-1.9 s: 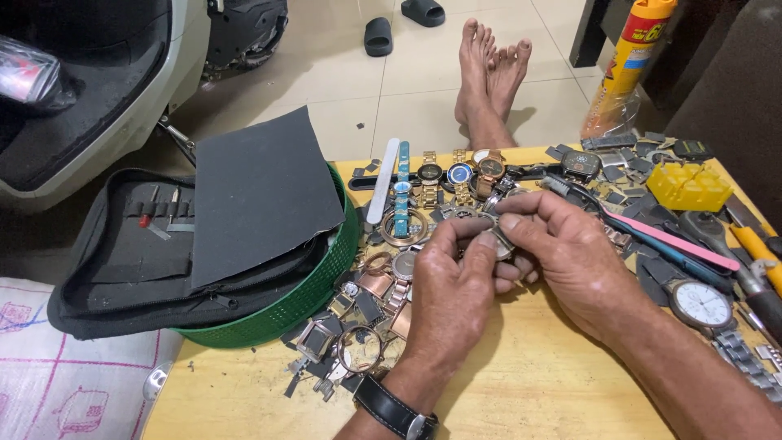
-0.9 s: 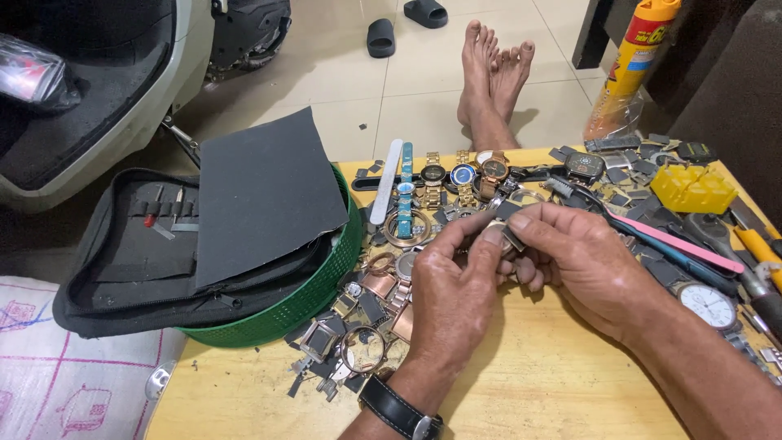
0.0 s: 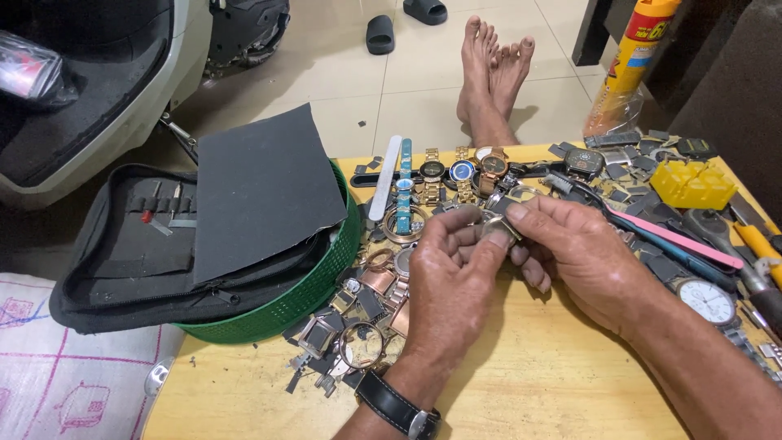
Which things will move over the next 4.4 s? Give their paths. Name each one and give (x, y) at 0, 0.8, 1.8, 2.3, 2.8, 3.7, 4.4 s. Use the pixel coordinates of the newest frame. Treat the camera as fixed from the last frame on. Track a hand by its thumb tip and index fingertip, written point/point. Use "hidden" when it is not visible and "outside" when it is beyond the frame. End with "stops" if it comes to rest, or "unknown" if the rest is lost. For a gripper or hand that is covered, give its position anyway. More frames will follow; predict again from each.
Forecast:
small dark sandpaper piece: (507, 215) (499, 216) (501, 218) (499, 231) (501, 217) (504, 232) (502, 226)
left hand: (500, 246)/(476, 214) (491, 241)/(475, 216) (489, 237)/(478, 209) (481, 228)/(479, 215) (484, 233)/(484, 222) (492, 239)/(500, 222) (485, 235)/(491, 221)
right hand: (518, 215)/(510, 231) (512, 215)/(506, 232) (510, 220)/(506, 233) (506, 226)/(490, 213) (512, 217)/(508, 209) (510, 222)/(503, 217) (506, 221)/(504, 213)

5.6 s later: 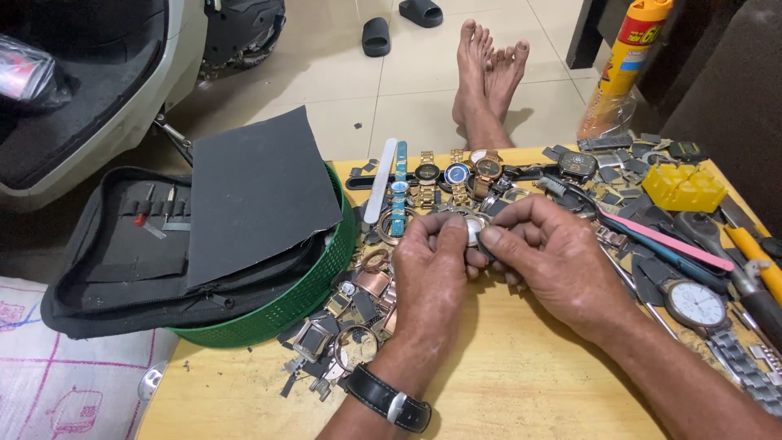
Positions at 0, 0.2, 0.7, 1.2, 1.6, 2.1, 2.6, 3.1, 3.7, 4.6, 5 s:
small metal watch case: (474, 231) (480, 235) (484, 231) (492, 239) (492, 242) (485, 230) stops
small dark sandpaper piece: (484, 241) (495, 236) (494, 236) (499, 223) stops
left hand: (461, 224)/(463, 216) (471, 231)/(475, 224) (478, 236)/(472, 216) (484, 239)/(490, 222) (484, 239)/(489, 224) (482, 236)/(478, 213) (486, 238)/(479, 211) (489, 243)/(477, 221) (487, 242)/(472, 217) (481, 243)/(458, 208) (489, 248)/(467, 208)
right hand: (491, 243)/(490, 231) (502, 230)/(497, 217) (502, 227)/(498, 218) (509, 220)/(506, 213) (505, 221)/(500, 214) (504, 220)/(493, 225) (507, 219)/(498, 231) (509, 221)/(503, 233) (508, 219)/(507, 234) stops

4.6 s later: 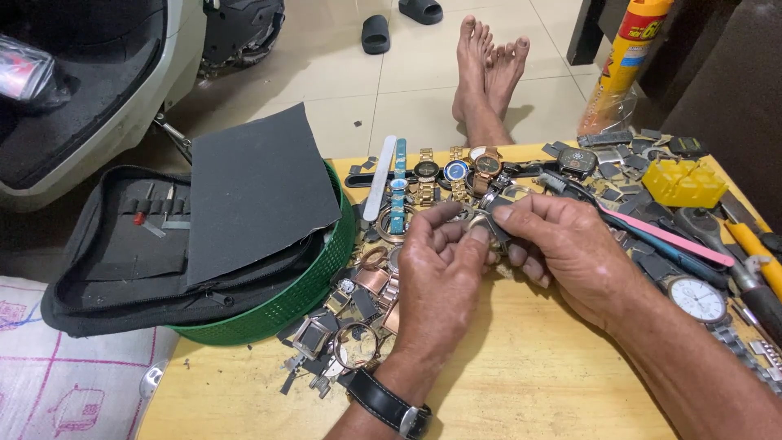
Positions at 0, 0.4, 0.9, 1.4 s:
left hand: (482, 239)/(458, 204) (490, 244)/(468, 204) (503, 257)/(478, 211) (497, 250)/(471, 210)

